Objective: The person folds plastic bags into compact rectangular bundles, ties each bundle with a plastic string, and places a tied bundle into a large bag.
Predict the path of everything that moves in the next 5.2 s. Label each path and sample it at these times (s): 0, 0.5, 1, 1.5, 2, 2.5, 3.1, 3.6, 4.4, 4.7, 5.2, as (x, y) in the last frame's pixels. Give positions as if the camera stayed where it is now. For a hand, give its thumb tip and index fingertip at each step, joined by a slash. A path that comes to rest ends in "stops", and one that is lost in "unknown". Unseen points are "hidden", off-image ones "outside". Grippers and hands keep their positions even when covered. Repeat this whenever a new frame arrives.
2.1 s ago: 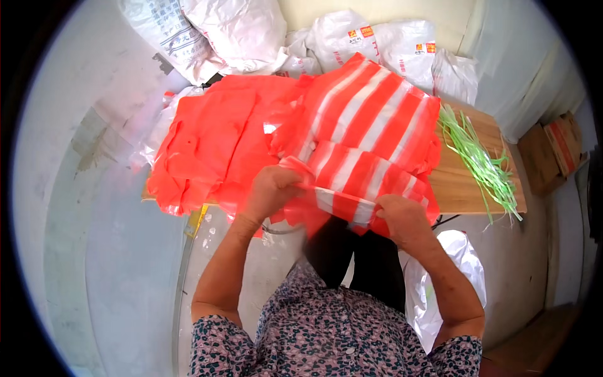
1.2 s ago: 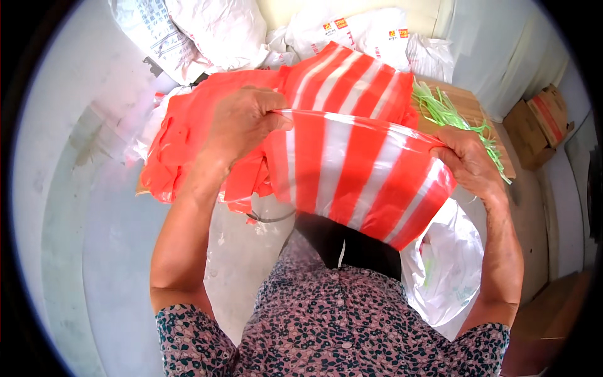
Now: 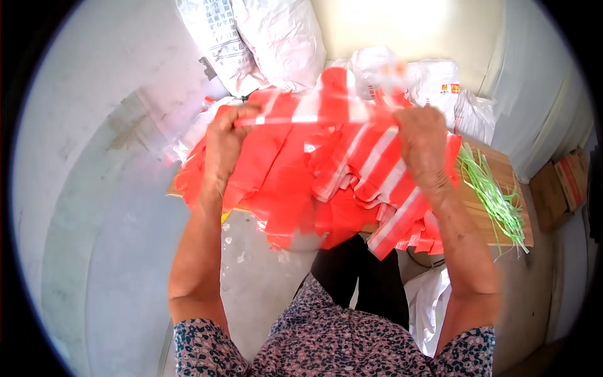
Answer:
red and white striped plastic bag bundle: (325, 106) (318, 172) (324, 173) (319, 173) (320, 174) (319, 175) (317, 173) (317, 175) (317, 177) (315, 173) (317, 172)
left hand: (251, 124)/(255, 113) (260, 207)/(268, 199) (299, 202)/(304, 197) (343, 221)/(349, 216) (349, 210)/(359, 200) (346, 201)/(355, 195) (347, 175)/(341, 167) (353, 177)/(353, 166) (353, 178)/(351, 162) (358, 168)/(342, 150) (363, 167)/(364, 154)
right hand: (401, 127)/(398, 120) (365, 210)/(363, 202) (365, 207)/(362, 195) (373, 178)/(372, 169) (380, 197)/(378, 192) (370, 193)/(368, 182) (368, 176)/(367, 167) (365, 161)/(359, 151) (361, 151)/(361, 145) (365, 158)/(366, 151) (359, 164)/(373, 136)

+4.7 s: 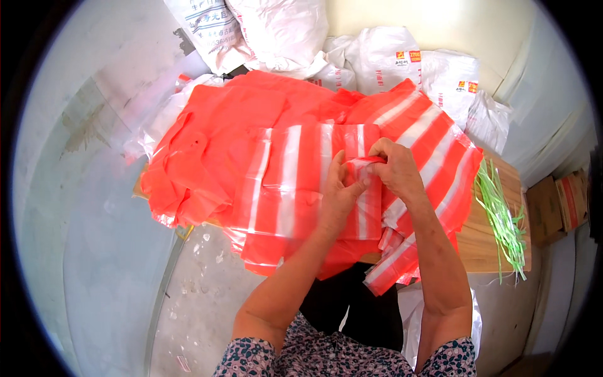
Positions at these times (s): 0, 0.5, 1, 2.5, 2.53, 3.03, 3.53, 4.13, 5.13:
left hand: (362, 180)/(343, 152) (370, 181)/(371, 163) (365, 173)/(368, 162) (304, 229)/(308, 225) (304, 227)/(308, 224) (298, 219)/(304, 215) (291, 223)/(297, 214) (288, 240)/(289, 228) (336, 297)/(344, 287)
right hand: (371, 168)/(374, 158) (363, 175)/(385, 140) (367, 207)/(373, 172) (335, 200)/(324, 186) (336, 199)/(326, 184) (336, 219)/(330, 213) (335, 218)/(325, 207) (332, 212)/(329, 207) (271, 156)/(274, 141)

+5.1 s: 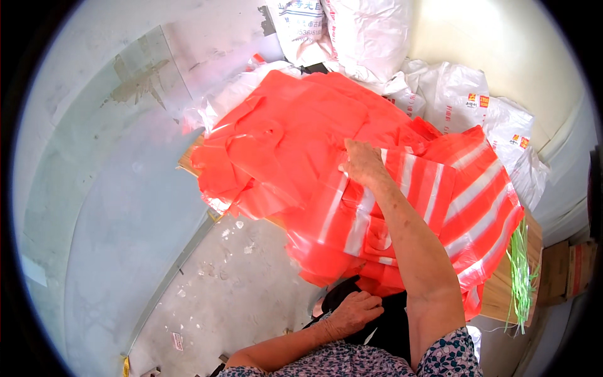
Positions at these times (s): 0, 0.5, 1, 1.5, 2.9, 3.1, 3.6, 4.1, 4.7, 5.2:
red and white striped plastic bag bundle: (377, 205) (378, 208) (381, 218) (386, 209) stops
left hand: (371, 316)/(381, 309) (369, 316)/(379, 309) (315, 250)/(318, 246) (355, 237)/(366, 221) (358, 227)/(360, 225) (363, 233)/(367, 232) (364, 241)/(368, 239) (368, 254)/(372, 239) (371, 245)/(375, 238) (370, 244)/(372, 235)
right hand: (342, 166)/(348, 151) (343, 158)/(346, 145) (380, 209)/(372, 203) (381, 225)/(374, 220) (398, 200)/(399, 200) (395, 199)/(397, 200) (397, 223)/(391, 217) (389, 223)/(387, 219) (392, 224)/(394, 220) (383, 245)/(383, 240)

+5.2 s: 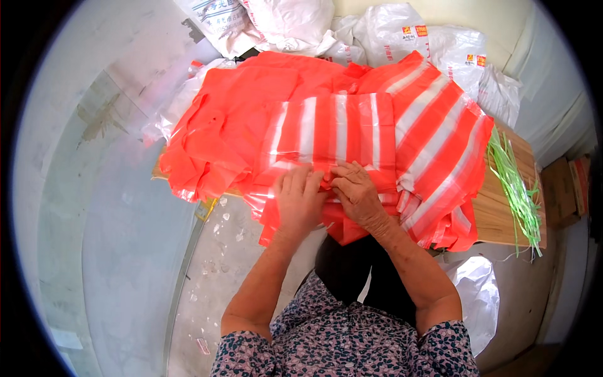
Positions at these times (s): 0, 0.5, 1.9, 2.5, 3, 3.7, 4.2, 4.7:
red and white striped plastic bag bundle: (326, 151) (326, 148) (332, 161) (330, 163) (331, 158) (333, 163) (327, 173) (325, 175)
left hand: (324, 188)/(321, 178) (322, 203)/(319, 178) (318, 168)/(310, 169) (315, 159)/(310, 157) (304, 181)/(299, 153) (287, 179)/(302, 169) (276, 155)/(270, 148) (272, 149)/(263, 143)
right hand: (338, 186)/(335, 182) (342, 198)/(336, 174) (356, 186)/(341, 174) (350, 168)/(355, 165) (348, 187)/(352, 161) (370, 202)/(361, 178) (387, 174)/(388, 166) (390, 171)/(397, 161)

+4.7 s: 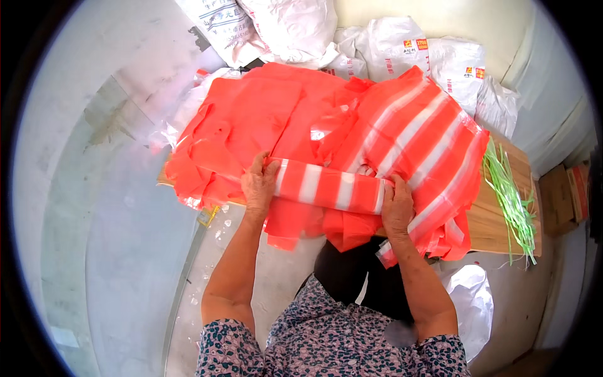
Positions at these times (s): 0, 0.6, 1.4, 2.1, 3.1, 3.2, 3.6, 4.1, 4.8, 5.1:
red and white striped plastic bag bundle: (327, 188) (334, 190) (332, 191) (323, 186) (334, 189) (335, 191) (337, 207) (345, 202) (315, 189) (323, 191)
left hand: (277, 161)/(268, 155) (312, 176)/(308, 163) (307, 176)/(303, 160) (326, 203)/(317, 194) (324, 187)/(320, 180) (326, 190)/(321, 183) (295, 189)/(292, 183) (288, 196)/(285, 169) (254, 186)/(257, 183) (303, 189)/(305, 177)
right hand: (389, 184)/(396, 174) (384, 184)/(391, 174) (353, 215)/(371, 181) (353, 211)/(373, 179) (385, 206)/(390, 191) (383, 207)/(382, 195) (387, 229)/(388, 218) (412, 219)/(415, 210) (383, 207)/(379, 195) (386, 206)/(379, 196)

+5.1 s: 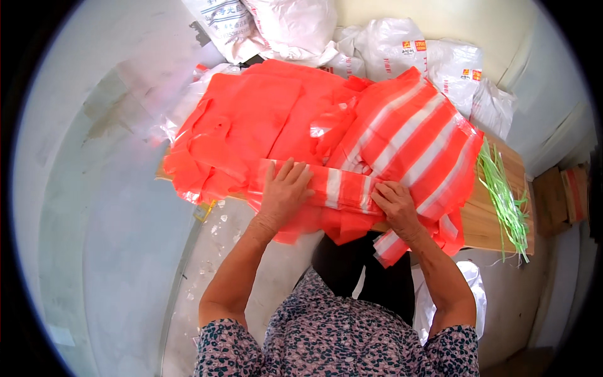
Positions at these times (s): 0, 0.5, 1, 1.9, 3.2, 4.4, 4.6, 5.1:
red and white striped plastic bag bundle: (322, 187) (324, 186) (322, 184) (310, 182) (310, 190) (319, 184) (321, 185) (364, 271)
green plastic string: hidden hidden hidden hidden hidden (458, 231) (459, 231) (374, 226)
left hand: (303, 185)/(305, 173) (307, 196)/(308, 183) (309, 193)/(309, 182) (276, 175)/(262, 158) (281, 169)/(272, 153) (315, 195)/(324, 175) (315, 185)/(319, 175) (354, 269)/(366, 258)
right hand: (383, 203)/(377, 193) (318, 201)/(331, 172) (332, 199)/(343, 171) unknown

